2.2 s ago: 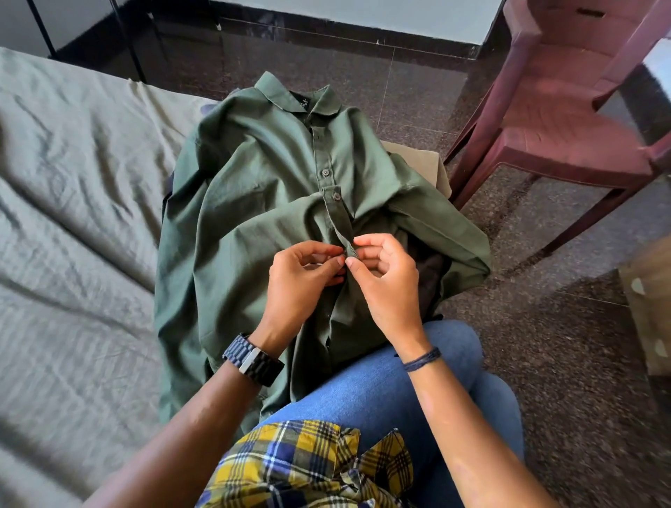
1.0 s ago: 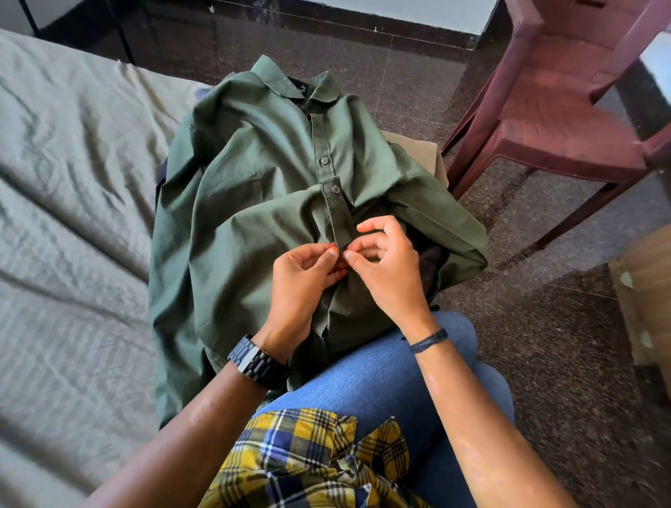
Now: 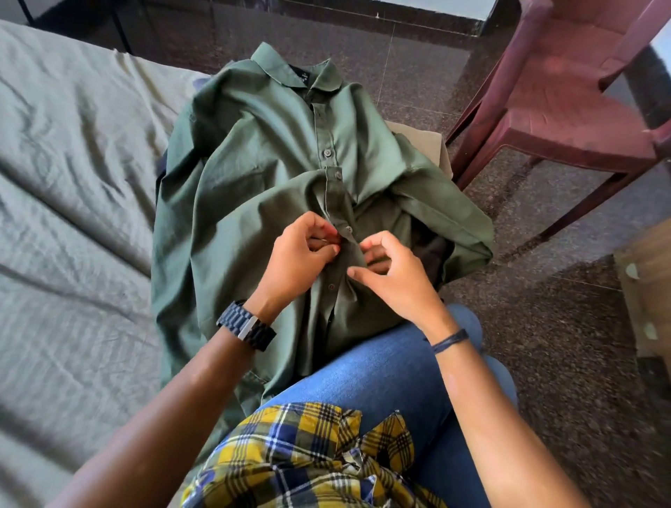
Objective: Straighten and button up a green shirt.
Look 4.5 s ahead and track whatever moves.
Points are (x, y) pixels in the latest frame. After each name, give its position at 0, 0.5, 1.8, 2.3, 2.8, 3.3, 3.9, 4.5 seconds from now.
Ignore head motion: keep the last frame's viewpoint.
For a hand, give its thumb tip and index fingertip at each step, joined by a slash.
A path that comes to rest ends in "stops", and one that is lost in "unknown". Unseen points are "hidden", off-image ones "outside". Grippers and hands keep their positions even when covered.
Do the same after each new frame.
green button-up shirt: (306, 204) (306, 209) (305, 216) (307, 214) (307, 214) (312, 230) (306, 221) (310, 226)
left hand: (332, 251)/(334, 237) (325, 287)/(324, 285) (341, 305)/(343, 297) (338, 300)/(335, 286) (346, 295)/(341, 285) (323, 195)/(305, 166) (298, 244)/(311, 240) (304, 169)/(293, 121)
right hand: (347, 269)/(358, 253) (363, 283)/(369, 287) (350, 307)/(359, 285) (347, 302)/(360, 281) (356, 298)/(359, 287) (360, 206)/(359, 195) (354, 222)/(337, 224) (344, 172)/(345, 135)

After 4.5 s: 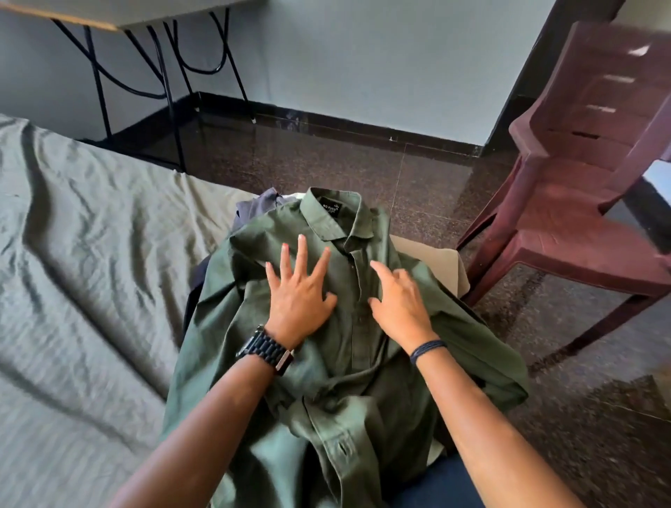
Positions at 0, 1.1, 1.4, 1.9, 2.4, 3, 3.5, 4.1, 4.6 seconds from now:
green button-up shirt: (335, 351) (332, 330) (331, 336) (337, 333) (339, 340) stops
left hand: (333, 293)/(326, 249) (300, 215)/(286, 211) (326, 233)/(316, 204) (342, 266)/(329, 276) (338, 274)/(334, 277) (347, 255)/(350, 249) (347, 257)/(352, 251) (351, 261)/(348, 257) (350, 266)/(353, 260)
right hand: (371, 298)/(373, 263) (388, 226)/(396, 222) (373, 242)/(371, 213) (341, 270)/(366, 267) (355, 269)/(365, 274) (363, 255)/(360, 250) (362, 251)/(359, 249) (359, 262)/(356, 265) (361, 263)/(357, 264)

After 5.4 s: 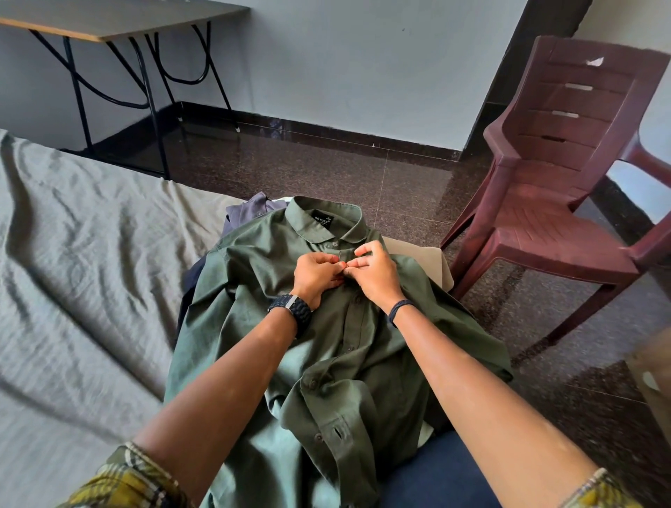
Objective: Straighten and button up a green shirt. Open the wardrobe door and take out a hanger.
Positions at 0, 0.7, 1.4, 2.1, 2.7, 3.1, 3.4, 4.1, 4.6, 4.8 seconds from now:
green button-up shirt: (330, 348) (329, 349) (317, 318) (317, 318) hidden hidden hidden hidden hidden hidden
left hand: (343, 266)/(339, 262) (331, 269)/(314, 261) (389, 271)/(391, 238) (637, 348)/(667, 320) unknown
right hand: (344, 269)/(358, 255) (345, 283)/(348, 277) (414, 296)/(412, 284) outside unknown

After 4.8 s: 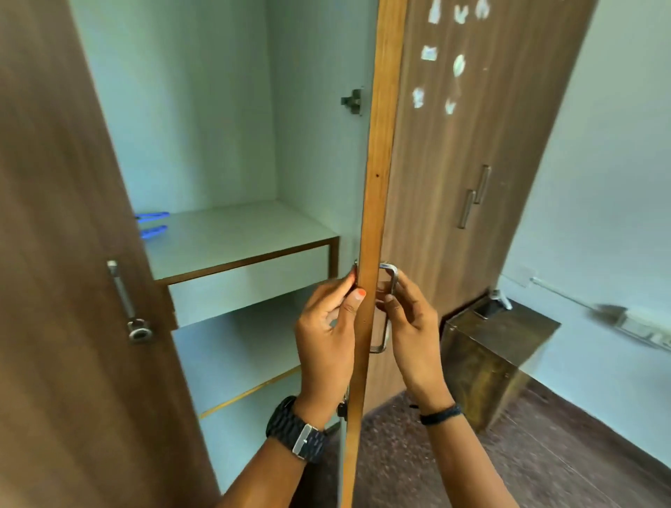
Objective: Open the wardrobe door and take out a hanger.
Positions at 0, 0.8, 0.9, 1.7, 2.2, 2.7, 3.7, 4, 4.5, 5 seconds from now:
right wooden wardrobe door: (374, 230) (475, 196) (474, 200) (322, 286) (322, 286) (322, 286) hidden hidden hidden hidden
left wooden wardrobe door: (73, 283) (73, 283) (73, 283) (73, 283) outside outside hidden hidden hidden outside
left hand: (363, 292)/(353, 266) (529, 283)/(582, 243) (526, 286)/(579, 246) (283, 264)/(283, 244) (117, 263)/(120, 262) (99, 294)/(114, 293) unknown
right hand: (387, 295)/(386, 266) (586, 274)/(585, 258) (584, 277)/(583, 261) (332, 273)/(332, 268) (143, 254)/(147, 241) (141, 281)/(145, 276) unknown

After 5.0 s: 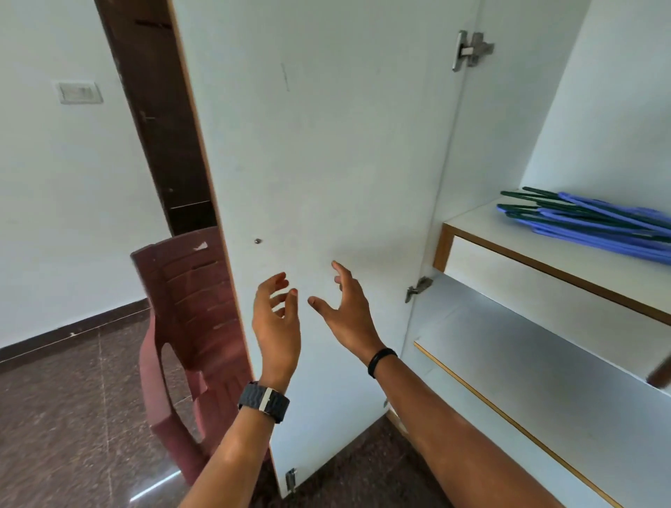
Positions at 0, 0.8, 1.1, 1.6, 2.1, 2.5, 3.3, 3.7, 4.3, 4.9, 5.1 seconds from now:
bunch of blue and green hangers: (589, 222) (589, 222) (589, 222) (608, 220) (619, 229) (632, 246) (642, 271) (653, 290) (505, 368) outside hidden
blue plastic hanger: hidden (656, 219) (656, 219) (658, 218) (666, 235) outside outside outside (552, 362) outside outside
left hand: (292, 288)/(285, 273) (574, 234)/(572, 223) (580, 228)/(569, 235) (594, 226)/(586, 233) (596, 229)/(575, 232) (589, 224)/(586, 226) (586, 254)/(587, 253) (586, 276)/(588, 276) (426, 351)/(441, 353) outside unknown
right hand: (310, 297)/(333, 262) (585, 243)/(595, 230) (615, 220)/(626, 208) (592, 227)/(611, 216) (593, 232)/(604, 220) (614, 247)/(626, 235) (624, 278)/(638, 265) (625, 298)/(633, 281) (475, 361)/(458, 342) outside unknown

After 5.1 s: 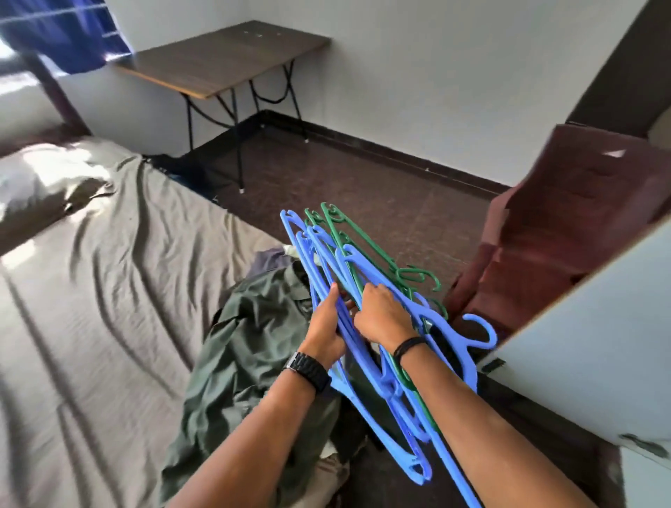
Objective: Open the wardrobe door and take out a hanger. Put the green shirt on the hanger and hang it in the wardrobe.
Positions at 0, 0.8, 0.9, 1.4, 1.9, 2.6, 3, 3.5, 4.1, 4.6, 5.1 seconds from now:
green button-up shirt: (246, 382) (246, 382) (246, 382) (246, 382) (246, 382) (246, 382) (246, 382) (246, 382) (246, 382) (297, 349) (294, 343)
bunch of blue and green hangers: (372, 325) (171, 303) (148, 301) (101, 258) (150, 312) (149, 306) stops
blue plastic hanger: (432, 340) (194, 283) (172, 277) (132, 243) (172, 272) (172, 272) (178, 269) (175, 278) (261, 263) (360, 268) (347, 267)
left hand: (338, 286)/(354, 294) (137, 293)/(156, 281) (123, 302)/(137, 287) (68, 273)/(97, 257) (144, 343)/(153, 334) (157, 302)/(144, 293) (148, 320)/(150, 313) (135, 326)/(145, 323) (206, 288)/(205, 283) (288, 286)/(293, 273) (279, 276)/(280, 275)
right hand: (364, 307)/(368, 295) (153, 319)/(160, 288) (140, 319)/(136, 295) (119, 269)/(91, 255) (188, 303)/(170, 295) (208, 288)/(195, 275) (220, 293)/(208, 285) (223, 270)/(218, 255) (278, 257)/(288, 265) (374, 272)/(385, 286) (360, 269)/(372, 278)

